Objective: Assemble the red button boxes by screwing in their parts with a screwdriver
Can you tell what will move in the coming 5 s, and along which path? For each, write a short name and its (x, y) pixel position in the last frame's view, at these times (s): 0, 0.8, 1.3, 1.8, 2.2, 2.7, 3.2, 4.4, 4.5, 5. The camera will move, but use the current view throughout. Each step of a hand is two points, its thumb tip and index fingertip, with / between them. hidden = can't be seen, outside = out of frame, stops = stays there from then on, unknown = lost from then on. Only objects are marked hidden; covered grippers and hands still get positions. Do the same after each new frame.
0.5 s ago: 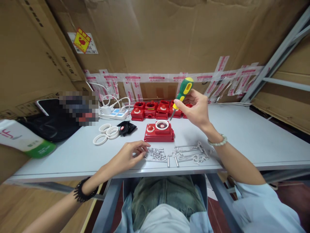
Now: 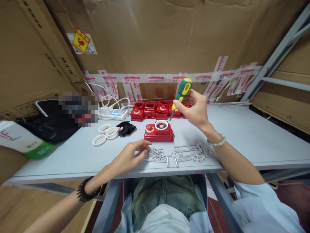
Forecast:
green and yellow screwdriver: (180, 96) (166, 112) (164, 113) (162, 114) (161, 115) (159, 115) (161, 113) (166, 114) stops
red button box cover: (157, 130) (168, 131) (167, 132) (169, 130) (170, 129) (169, 129) (169, 131) (165, 135) stops
red button box base: (159, 138) (171, 138) (171, 138) (172, 137) (172, 136) (172, 136) (171, 137) (166, 140) stops
white plastic ring: (161, 124) hidden hidden (173, 124) (174, 123) (173, 123) hidden hidden hidden hidden
left hand: (147, 149)/(151, 146) (169, 140)/(166, 125) (168, 141)/(165, 129) (167, 141)/(166, 129) (167, 141)/(167, 127) (167, 141)/(167, 125) (167, 141)/(166, 124) (168, 132)/(161, 131) stops
right hand: (173, 101)/(178, 99) (160, 113)/(162, 97) (154, 115)/(161, 103) (154, 113)/(162, 109) (152, 116)/(162, 111) (155, 119)/(155, 115) (160, 116)/(150, 113) (154, 119)/(156, 108) (153, 118)/(156, 108) (153, 119)/(155, 115)

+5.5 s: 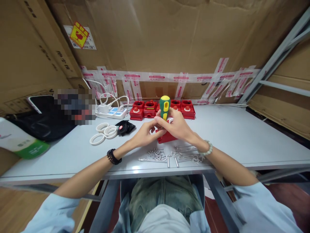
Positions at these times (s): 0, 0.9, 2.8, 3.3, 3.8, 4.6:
green and yellow screwdriver: (164, 110) (169, 105) (157, 106) stops
red button box cover: (167, 135) (170, 131) (170, 129) (170, 128) (170, 129) (167, 131)
left hand: (165, 131)/(163, 131) (162, 132)/(160, 134) (165, 138)/(161, 130) (164, 138)/(160, 130) (163, 133)/(162, 125) (161, 121)/(157, 123)
right hand: (155, 118)/(157, 116) (161, 112)/(163, 109) (145, 96)/(155, 98) (154, 103)/(158, 102) (155, 104)/(153, 102) (153, 115)/(157, 110)

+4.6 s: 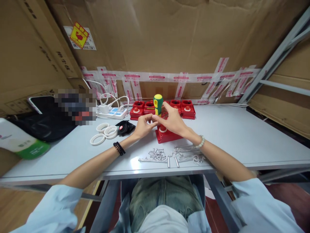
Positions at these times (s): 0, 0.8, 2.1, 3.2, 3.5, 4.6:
right hand: (154, 115)/(157, 110) (155, 113)/(156, 113) (153, 110)/(157, 109) (156, 110)/(156, 108) (153, 109)/(155, 108) (150, 108)/(152, 106)

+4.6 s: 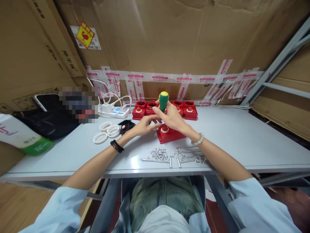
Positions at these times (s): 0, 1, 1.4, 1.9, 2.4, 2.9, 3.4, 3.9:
green and yellow screwdriver: (163, 104) (180, 95) (197, 99) (188, 112) (186, 119) (198, 106) stops
red button box cover: (170, 131) (170, 131) (170, 131) (174, 129) (173, 128) (181, 108) stops
white plastic ring: hidden (177, 122) (177, 122) (177, 122) (177, 121) (188, 104) stops
black insert with red button: hidden hidden hidden hidden hidden (172, 127) (172, 128) (141, 119)
left hand: (162, 125)/(162, 123) (160, 125)/(159, 125) (162, 156)/(159, 153) (161, 130)/(159, 128) (167, 142)/(166, 120) (172, 132)/(172, 119) (174, 126)/(176, 125) (145, 118)/(145, 116)
right hand: (153, 108)/(156, 107) (164, 97)/(168, 104) (183, 97)/(186, 105) (178, 123)/(179, 115) (179, 133)/(175, 121) (183, 115)/(185, 108) (182, 116)/(187, 110) (183, 114)/(185, 107)

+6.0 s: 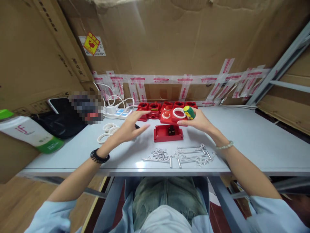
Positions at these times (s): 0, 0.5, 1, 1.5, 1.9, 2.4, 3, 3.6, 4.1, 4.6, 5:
green and yellow screwdriver: (190, 114) (182, 120) (185, 124) (181, 125) stops
red button box cover: (173, 116) (166, 124) (164, 120) (168, 114) (172, 119) (170, 126) (163, 128) (167, 124) (169, 123) (170, 121) (169, 125)
white plastic ring: (179, 113) (171, 119) (167, 114) (167, 107) (163, 112) (162, 120) (156, 126) (161, 122) (163, 120) (163, 120) (149, 114)
left hand: (148, 125)/(150, 113) (164, 134)/(164, 118) (162, 128)/(160, 113) (167, 126)/(161, 105) (162, 120)/(163, 101) (163, 123)/(164, 112) (156, 113)/(158, 130) (158, 121)/(162, 113) (162, 123)/(165, 121) (163, 131)/(165, 112) (150, 109)/(154, 116)
right hand: (177, 123)/(180, 114) (173, 126)/(175, 116) (182, 127)/(185, 127) (176, 121)/(173, 107) (167, 117)/(165, 111) (166, 120)/(164, 120) (163, 135)/(162, 115) (165, 133)/(167, 112) (167, 131)/(170, 111) (167, 131)/(171, 110) (167, 132)/(167, 112)

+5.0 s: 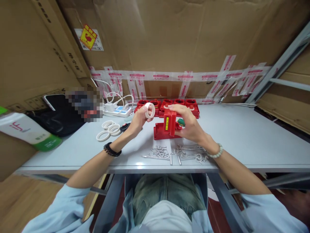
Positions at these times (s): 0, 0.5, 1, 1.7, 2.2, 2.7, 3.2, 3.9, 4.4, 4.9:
red button box cover: (170, 122) (178, 113) (181, 111) (175, 113) (173, 117) (171, 117) (173, 116) (173, 116) (180, 114) (177, 119)
white plastic ring: (150, 111) (128, 125) (112, 141) stops
white plastic ring: hidden hidden hidden hidden hidden hidden hidden (104, 119) (167, 110) (165, 114)
left hand: (150, 106)/(155, 114) (133, 128)/(132, 120) (116, 146)/(116, 137) (170, 127)/(169, 106) (163, 138)/(164, 113) (162, 130)/(163, 113) (123, 121)/(121, 114) (114, 121)/(111, 114) (169, 114)/(169, 101) (168, 118)/(167, 104)
right hand: (167, 129)/(169, 109) (169, 126)/(182, 100) (171, 123)/(186, 96) (174, 117)/(182, 103) (173, 121)/(176, 110) (172, 122)/(175, 111) (172, 122)/(176, 110) (172, 122)/(176, 110) (176, 119)/(183, 104) (177, 119)/(175, 105)

